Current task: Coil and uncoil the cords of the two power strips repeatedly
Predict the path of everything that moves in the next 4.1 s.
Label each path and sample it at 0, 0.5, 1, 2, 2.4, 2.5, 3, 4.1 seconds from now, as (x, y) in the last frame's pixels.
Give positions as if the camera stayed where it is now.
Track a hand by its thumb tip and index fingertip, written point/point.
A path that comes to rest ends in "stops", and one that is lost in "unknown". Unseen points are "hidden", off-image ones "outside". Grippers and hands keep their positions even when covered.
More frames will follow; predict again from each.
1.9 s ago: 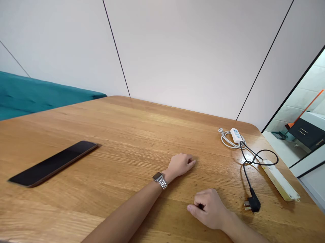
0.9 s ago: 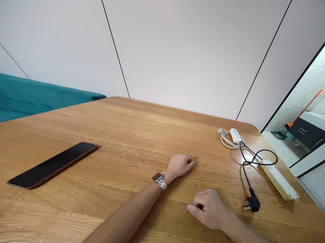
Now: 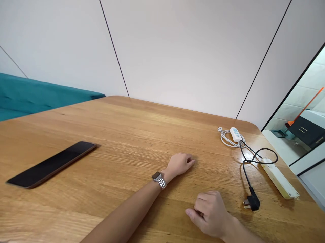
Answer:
large cream power strip with black cord: (279, 179) (279, 179) (279, 179) (277, 177) (270, 177) (270, 177) (270, 176) (277, 180)
left hand: (194, 160)/(188, 165) (194, 160)/(188, 165) (194, 160)/(188, 166) (216, 191)/(216, 163) (185, 148)/(185, 161) (182, 143)/(180, 156) (163, 134)/(160, 143) (179, 143)/(177, 146)
right hand: (189, 208)/(199, 217) (242, 178)/(255, 184) (238, 160)/(240, 170) (218, 166)/(213, 171) (203, 174)/(201, 180) (206, 169)/(204, 170) (231, 157)/(234, 165) (227, 144)/(230, 140)

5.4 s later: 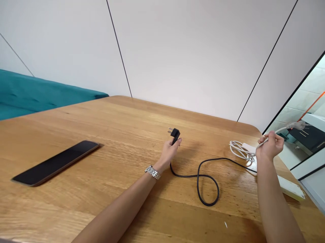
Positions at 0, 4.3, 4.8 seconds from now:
large cream power strip with black cord: (288, 187) (261, 199) (259, 205)
small white power strip with blue sockets and white cord: (250, 149) (295, 177) (305, 182)
right hand: (271, 130)/(271, 136) (211, 156)/(214, 161) (214, 147)/(216, 151)

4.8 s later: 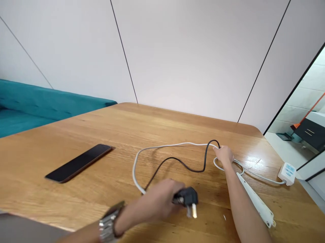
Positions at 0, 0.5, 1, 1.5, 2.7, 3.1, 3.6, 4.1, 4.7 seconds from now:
large cream power strip with black cord: (255, 200) (260, 200) (251, 199) (252, 200) (216, 212) (210, 216) (210, 216) (209, 216) (205, 215)
small white power strip with blue sockets and white cord: (287, 173) (285, 173) (279, 171) (278, 172) (275, 176) stops
left hand: (177, 202)/(180, 205) (210, 156)/(208, 156) (207, 153)/(207, 151) (203, 147)/(207, 149) (176, 135)/(185, 135) (179, 133)/(192, 134) (197, 146)/(201, 136) (199, 146)/(194, 132) (185, 148)/(183, 134)
right hand: (214, 147)/(217, 151) (217, 144)/(219, 148) (202, 155)/(203, 157) (203, 148)/(202, 153) unknown

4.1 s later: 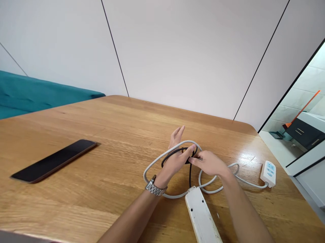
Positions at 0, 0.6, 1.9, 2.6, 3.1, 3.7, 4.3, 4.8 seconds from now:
large cream power strip with black cord: (202, 217) (197, 216) (190, 207) (193, 188) (196, 185) (195, 181) (196, 182) (198, 187)
left hand: (194, 144)/(188, 128) (177, 146)/(176, 130) unknown
right hand: (188, 160)/(194, 168) (190, 152)/(199, 163) (191, 147)/(191, 152) (203, 141)/(205, 146) (196, 150)/(197, 151) (198, 158)/(204, 147) (201, 164)/(202, 156) (239, 161)/(244, 156)

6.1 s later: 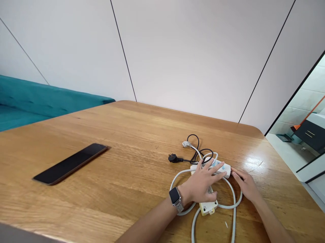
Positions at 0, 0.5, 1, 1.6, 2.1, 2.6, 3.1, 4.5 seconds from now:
large cream power strip with black cord: (205, 192) (204, 183) (162, 139) (137, 131) stops
small white power strip with blue sockets and white cord: (219, 168) (215, 162) (174, 130) (156, 121) stops
left hand: (214, 196)/(227, 172) (220, 187)/(225, 171) (173, 137)/(176, 134) (207, 170)/(198, 178) (208, 166)/(199, 176) (206, 160)/(199, 172) (210, 171)/(200, 176) (209, 177)/(203, 182)
right hand: (232, 172)/(227, 168) (238, 170)/(233, 164) (237, 170)/(230, 169) (231, 165)/(229, 177) (222, 169)/(213, 176) (222, 168)/(213, 180) (216, 172)/(216, 185) (214, 174)/(208, 180)

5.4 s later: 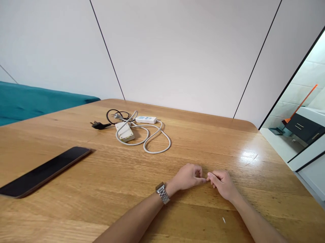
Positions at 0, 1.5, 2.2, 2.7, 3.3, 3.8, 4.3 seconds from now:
left hand: (206, 180)/(199, 181) (204, 173)/(198, 177) (204, 173)/(198, 177) (203, 172)/(197, 176) (201, 169)/(195, 174) stops
right hand: (208, 173)/(209, 185) (216, 166)/(215, 182) (212, 167)/(214, 183) (216, 164)/(218, 178) (215, 165)/(216, 175) stops

